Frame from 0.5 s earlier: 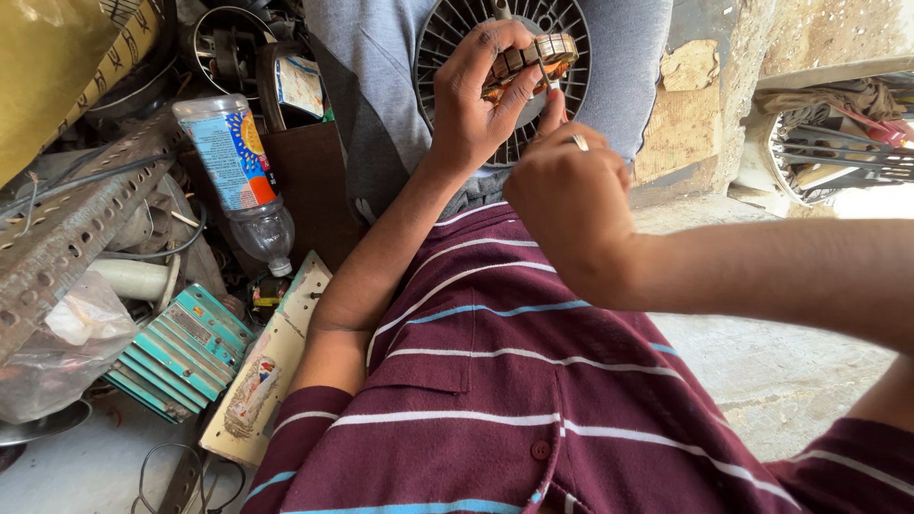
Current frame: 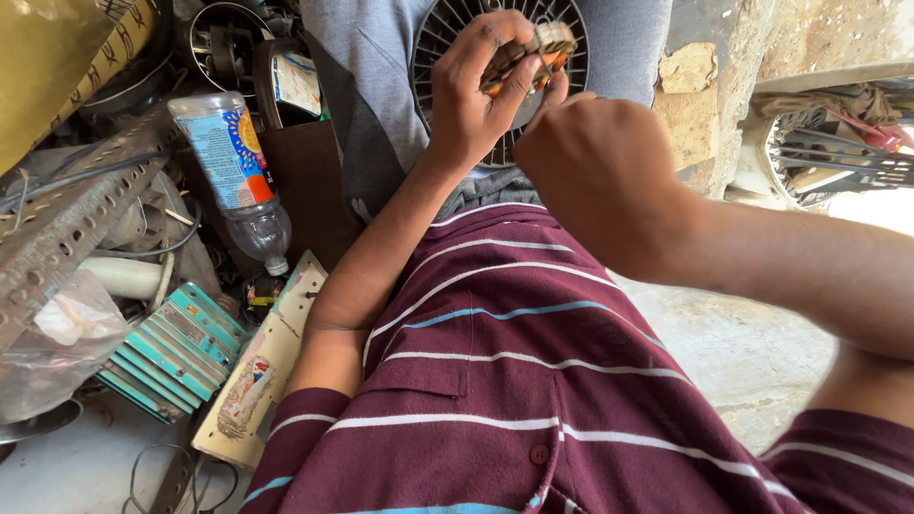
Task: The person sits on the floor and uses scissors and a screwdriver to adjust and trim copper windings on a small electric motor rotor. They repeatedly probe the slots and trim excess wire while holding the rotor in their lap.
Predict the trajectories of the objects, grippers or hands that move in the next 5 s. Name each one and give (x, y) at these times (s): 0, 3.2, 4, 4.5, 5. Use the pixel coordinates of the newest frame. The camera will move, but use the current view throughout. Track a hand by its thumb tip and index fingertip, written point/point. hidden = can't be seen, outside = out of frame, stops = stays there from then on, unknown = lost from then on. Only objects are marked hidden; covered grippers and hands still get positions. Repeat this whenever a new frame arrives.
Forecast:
motor rotor with copper windings: (528, 60) (493, 63) (510, 58) (517, 52) (523, 46)
orange-handled scissors: (548, 74) (565, 122) stops
blue-handled screwdriver: hidden hidden (617, 41) (608, 35) (618, 94)
left hand: (532, 56)/(523, 38) (535, 65)/(502, 39) (547, 63)/(512, 25) unknown

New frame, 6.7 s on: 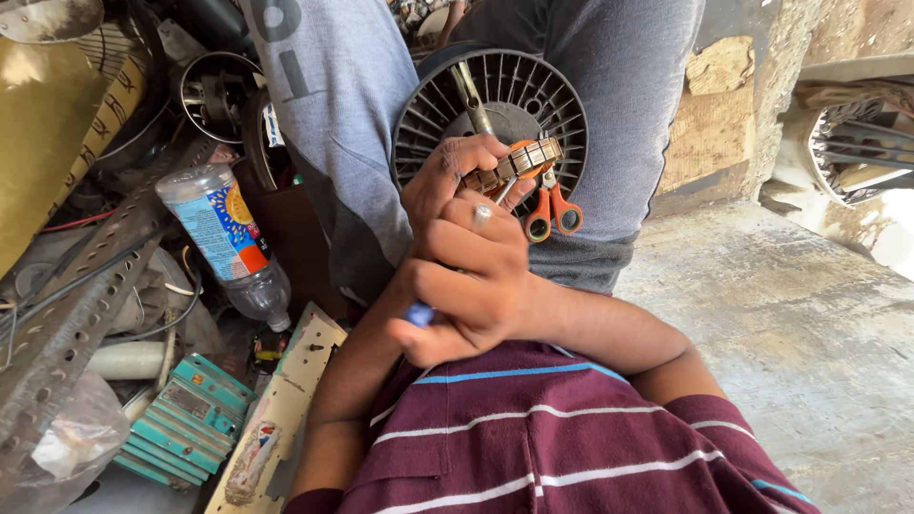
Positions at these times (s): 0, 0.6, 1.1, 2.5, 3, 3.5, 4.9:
blue-handled screwdriver: (463, 248) (520, 262) (526, 229) (557, 199) (589, 176) stops
left hand: (522, 188)/(488, 155) (528, 179)/(487, 163) (504, 170)/(480, 159) (527, 190)/(497, 174) (527, 193)/(500, 179) (533, 195)/(501, 169) (523, 201)/(503, 164)
right hand: (386, 327)/(419, 280) (545, 374)/(513, 315) (555, 335)/(514, 284) (575, 279)/(570, 260) unknown

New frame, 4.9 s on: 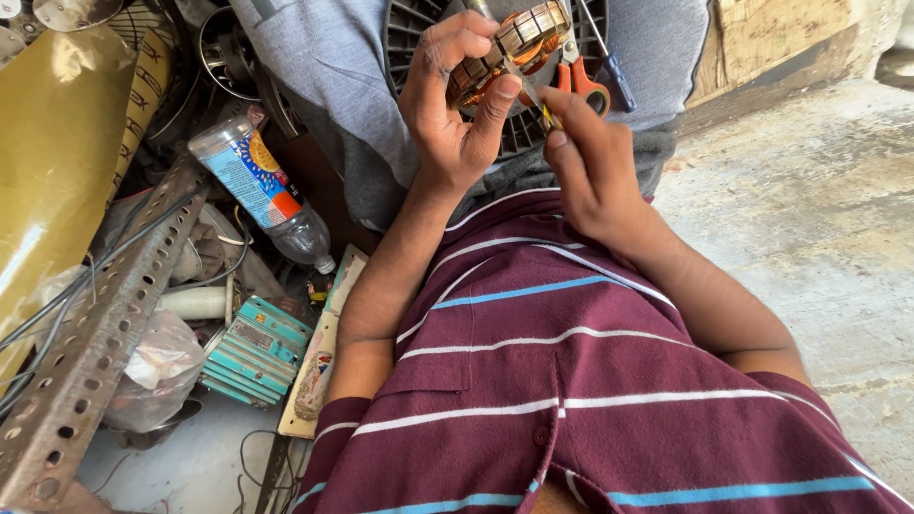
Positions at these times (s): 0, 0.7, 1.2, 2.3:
yellow-handled blade tool: (540, 107) (511, 74) (528, 79) (523, 79)
left hand: (514, 86)/(485, 48) (480, 44)/(477, 37) (494, 18)/(492, 28) (491, 42)/(484, 5)
right hand: (556, 136)/(538, 99) (547, 119)/(541, 63) (546, 110)/(547, 65) (536, 116)/(547, 105)

